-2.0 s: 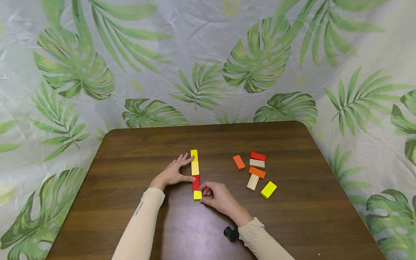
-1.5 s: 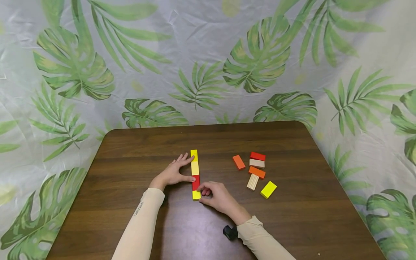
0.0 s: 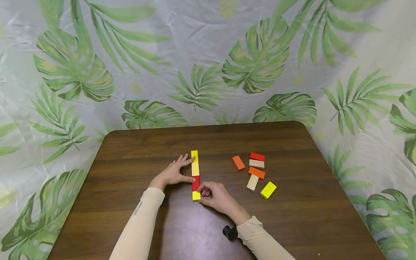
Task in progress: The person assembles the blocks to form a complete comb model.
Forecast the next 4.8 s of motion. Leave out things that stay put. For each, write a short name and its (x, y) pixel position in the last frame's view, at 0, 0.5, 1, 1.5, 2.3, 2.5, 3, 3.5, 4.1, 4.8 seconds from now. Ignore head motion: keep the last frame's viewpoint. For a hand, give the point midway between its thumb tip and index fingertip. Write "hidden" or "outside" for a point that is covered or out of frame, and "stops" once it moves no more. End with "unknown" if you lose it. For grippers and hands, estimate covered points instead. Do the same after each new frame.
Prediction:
left hand: (199, 168) (200, 168) (200, 175) (200, 180) stops
right hand: (203, 195) (203, 195) (203, 195) (212, 189) (253, 179) (255, 179) (257, 183) (257, 183) (256, 183) (252, 187)

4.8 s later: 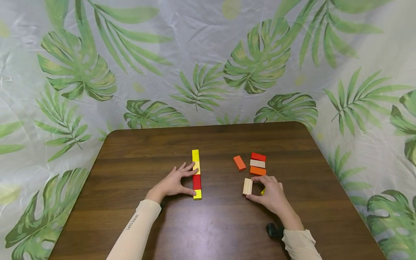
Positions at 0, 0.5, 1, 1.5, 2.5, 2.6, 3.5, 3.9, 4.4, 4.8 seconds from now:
striped wood-grain block: (248, 186) (228, 197) (209, 207) (201, 208) stops
right hand: (253, 187) (233, 197) (214, 206) (207, 208) (203, 208) (203, 208) (203, 208) (203, 208) (207, 205) (222, 192)

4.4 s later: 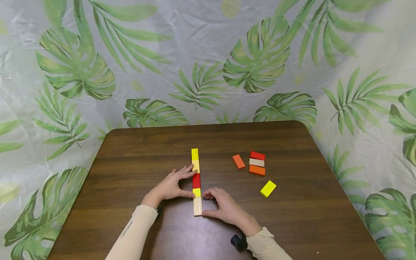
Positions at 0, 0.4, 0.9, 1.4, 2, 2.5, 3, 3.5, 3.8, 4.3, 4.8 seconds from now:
left hand: (201, 183) (202, 190) (203, 194) (203, 195) unknown
right hand: (206, 203) (221, 191) (252, 165) (261, 161) (261, 163) (262, 167) (261, 167) (261, 167) (261, 167) (263, 167) (261, 171)

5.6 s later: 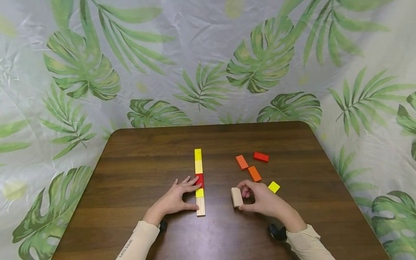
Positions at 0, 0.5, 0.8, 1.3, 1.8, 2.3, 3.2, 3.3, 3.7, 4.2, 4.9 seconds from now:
plain pale wooden block: (237, 197) (222, 216) (214, 226) (207, 228) (202, 227) stops
right hand: (242, 199) (226, 217) (219, 227) (211, 230) (207, 227) (206, 227) (206, 228) (206, 228) (214, 216) (239, 186) (252, 164)

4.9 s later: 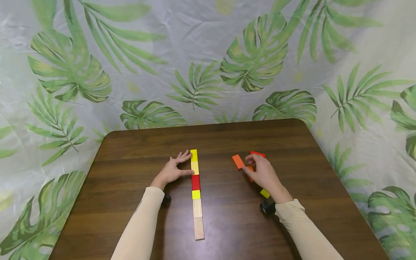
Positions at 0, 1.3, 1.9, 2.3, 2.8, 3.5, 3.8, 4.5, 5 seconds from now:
light orange block: (238, 162) (236, 159) (220, 151) (212, 150) (205, 151) stops
right hand: (248, 163) (244, 163) (228, 152) (219, 150) (213, 151) (212, 151) (211, 151) (213, 150) (233, 140)

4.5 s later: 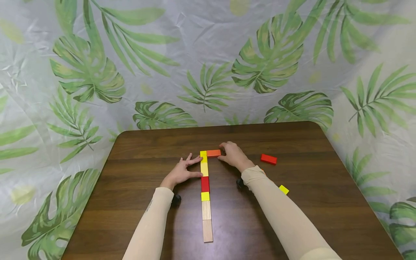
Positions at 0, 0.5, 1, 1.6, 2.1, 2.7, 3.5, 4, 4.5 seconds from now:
red rectangular block: (268, 159) (268, 159) (268, 159) (268, 159) (269, 159) (269, 158) (262, 154) (247, 153) (231, 158)
right hand: (223, 152) (243, 142) (269, 148) (275, 156) (274, 159) (275, 159) (268, 154) (254, 154) (238, 158)

